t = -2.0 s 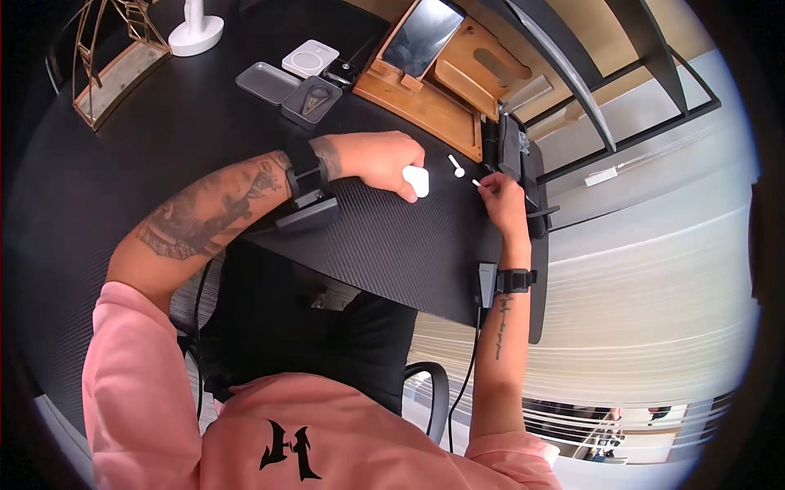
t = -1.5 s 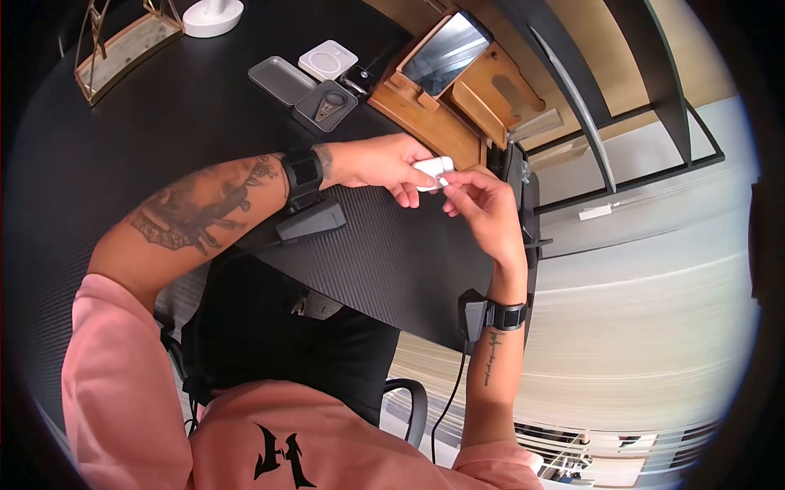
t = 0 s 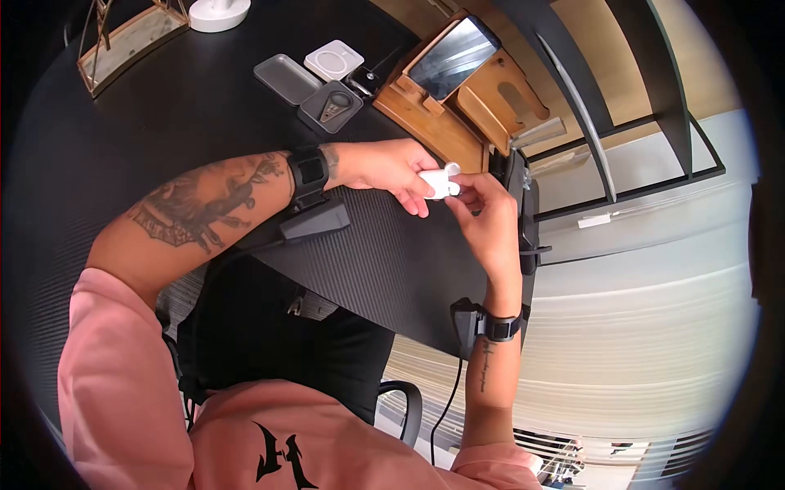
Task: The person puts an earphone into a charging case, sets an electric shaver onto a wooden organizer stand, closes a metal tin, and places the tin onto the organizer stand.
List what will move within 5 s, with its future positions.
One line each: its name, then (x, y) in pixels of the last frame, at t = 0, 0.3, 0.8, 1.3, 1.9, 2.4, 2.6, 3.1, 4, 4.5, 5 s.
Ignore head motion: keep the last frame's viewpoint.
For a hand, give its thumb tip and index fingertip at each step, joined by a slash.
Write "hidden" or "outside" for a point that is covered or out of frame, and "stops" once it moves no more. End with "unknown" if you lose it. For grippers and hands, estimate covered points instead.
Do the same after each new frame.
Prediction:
white earphone: (462, 197) (462, 197) (462, 197) (480, 184) (464, 185) (453, 183) (453, 187) (453, 184) (466, 189) (448, 191) (450, 191)
right hand: (449, 200)/(457, 182) (449, 185)/(459, 191) (472, 198)/(477, 196) (486, 195)/(490, 183) (474, 195)/(478, 180) (463, 194)/(463, 176) (465, 185)/(469, 168) (454, 194)/(460, 180) (469, 197)/(473, 192) (454, 185)/(462, 196) (444, 196)/(454, 192)

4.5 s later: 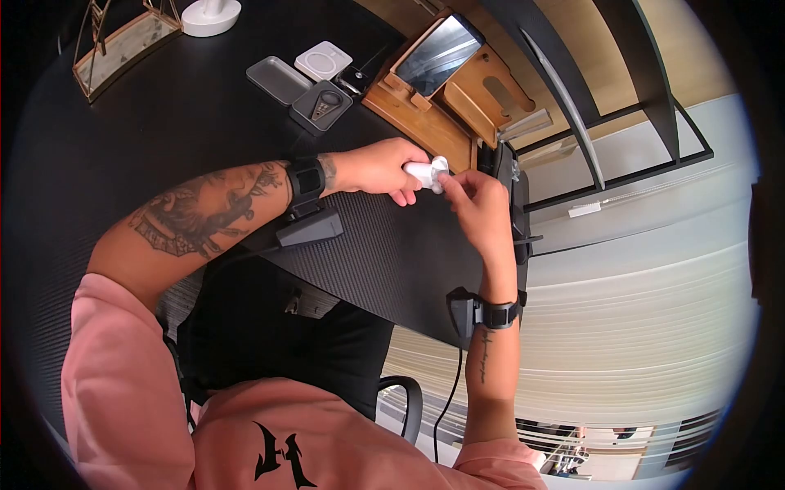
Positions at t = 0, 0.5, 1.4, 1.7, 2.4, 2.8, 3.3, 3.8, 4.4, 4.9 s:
white earphone: (438, 184) (440, 183) (455, 177) (444, 169) (433, 177) (444, 176) (461, 166) (457, 171) hidden hidden
right hand: (444, 177)/(452, 188) (434, 188)/(444, 185) (459, 185)/(465, 176) (447, 179)/(452, 166) (441, 186)/(441, 168) (449, 185)/(451, 172) (462, 180)/(470, 170) (460, 183)/(469, 170) (459, 182)/(452, 152) (444, 184)/(450, 162)

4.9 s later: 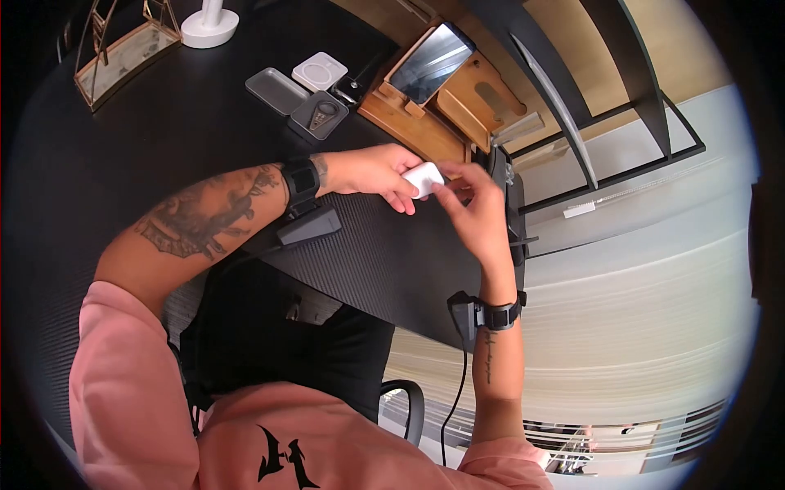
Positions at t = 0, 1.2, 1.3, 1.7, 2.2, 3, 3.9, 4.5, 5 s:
white earphone charging case: (423, 179) (453, 106) stops
black electric shaver body: (347, 92) (347, 92) (347, 87) (346, 85) (435, 159) (425, 182) (438, 179) (448, 173) (439, 174)
silver twin shaver head: hidden hidden hidden hidden hidden hidden (425, 170) (423, 158) (452, 169)
left hand: (419, 193)/(431, 189) (423, 191)/(425, 181) (421, 193)/(423, 184) (420, 188)/(418, 182) (421, 127)/(423, 139) (430, 188)/(439, 149) (369, 63)/(371, 58) (416, 164)/(429, 152) (457, 164)/(466, 151)
right hand: (438, 188)/(444, 167) (379, 76)/(377, 61) (364, 88)/(354, 68) (351, 101)/(342, 72) (437, 178)/(439, 139) (436, 187)/(437, 174) (452, 180)/(450, 172) (452, 180)/(453, 172) (440, 182)/(443, 172)

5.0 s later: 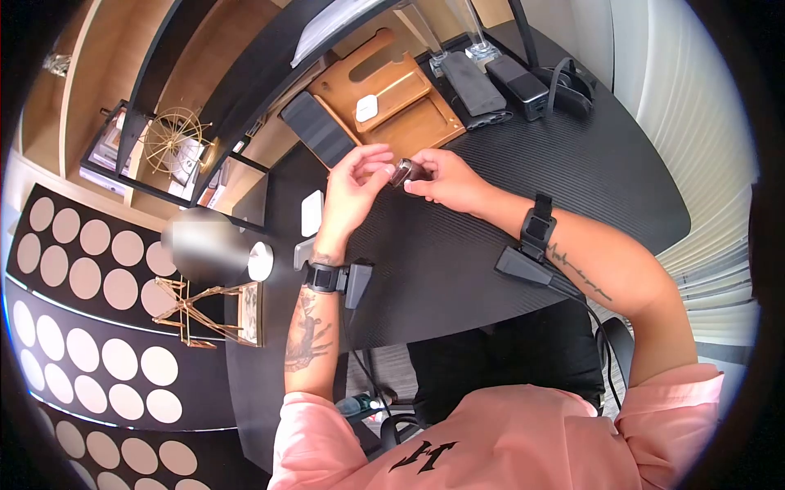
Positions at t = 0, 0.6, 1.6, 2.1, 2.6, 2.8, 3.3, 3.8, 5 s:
black electric shaver body: (411, 174) (403, 171) (395, 90) stops
metal tin base with dark insert: (331, 240) (331, 240) (331, 240) (331, 240) (364, 232) (386, 227) (391, 232) (389, 221) (374, 237)
silver metal tin lid: (303, 252) (303, 252) (303, 252) (303, 252) (324, 250) (337, 240) hidden hidden (423, 225)
white magnetic power bank: (312, 213) (312, 213) (312, 213) (312, 213) (312, 213) (312, 213) (312, 213) (312, 213) (387, 234)
left hand: (390, 171)/(386, 149) (398, 176)/(394, 151) (375, 84)/(373, 79) (312, 211)/(304, 204) (369, 251)/(350, 244) (388, 241)/(370, 236) (388, 218)/(364, 221) (391, 208)/(370, 206) (387, 249)/(364, 227)
right hand: (406, 189)/(406, 174) (408, 179)/(406, 160) (414, 174)/(414, 155) (412, 179)/(410, 173) (414, 180)/(409, 171) (416, 179)/(410, 169) (414, 182)/(409, 171) (414, 185)/(410, 173) (414, 189)/(411, 179)

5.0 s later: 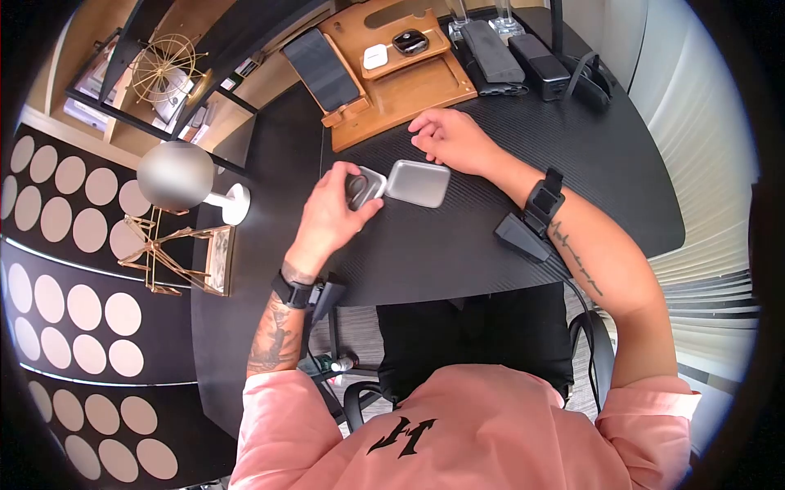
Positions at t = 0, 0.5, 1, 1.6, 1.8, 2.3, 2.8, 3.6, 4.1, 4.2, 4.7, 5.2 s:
metal tin base with dark insert: (364, 187) (358, 194) (350, 202) (350, 202) (351, 203) (353, 205) (359, 197) (402, 146) (404, 143) (403, 144) (399, 139) (396, 139)
silver metal tin lid: (418, 183) (423, 169) (369, 198) (430, 204) (366, 182) (349, 197) (354, 191) (392, 142) (404, 143) (404, 145) (402, 136) (411, 132)
white magnetic power bank: (379, 186) (363, 208) (347, 231) (347, 231) (347, 231) (347, 231) (371, 192) (407, 157) (410, 152) (411, 151) (415, 147) (412, 145)
left hand: (377, 202)/(356, 175) (398, 182)/(395, 177) (334, 181)/(326, 176) (428, 232)/(422, 197) (367, 203)/(358, 173) (357, 206)/(338, 171) (367, 199)/(345, 164) (391, 146)/(403, 147) (408, 156)/(409, 122) (408, 159)/(408, 123) (396, 144)/(399, 121) (391, 146)/(399, 126)
right hand: (415, 143)/(413, 134) (433, 111)/(431, 110) (439, 113)/(432, 111) (430, 117)/(428, 120) (431, 117)/(429, 120) (431, 123)/(429, 124) (432, 128)/(428, 126) (410, 165)/(401, 124) (404, 149)/(401, 114) (402, 150)/(399, 110) (410, 117)/(405, 116) (409, 118)/(410, 125)

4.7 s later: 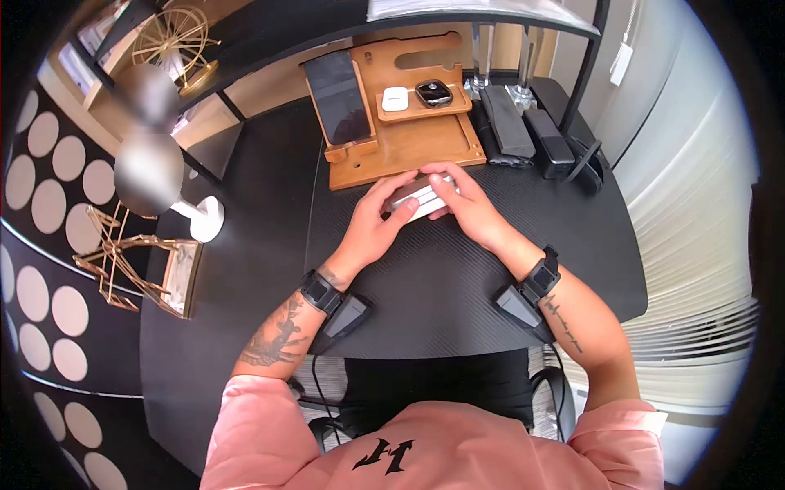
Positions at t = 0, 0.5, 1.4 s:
metal tin base with dark insert: (418, 197) (415, 196) (399, 163)
silver metal tin lid: (412, 190) (422, 188) (414, 152)
left hand: (413, 200)/(416, 176) (408, 203)/(416, 182) (363, 165)/(389, 165)
right hand: (433, 177)/(423, 172) (431, 177)/(425, 181) (404, 172)/(415, 140)

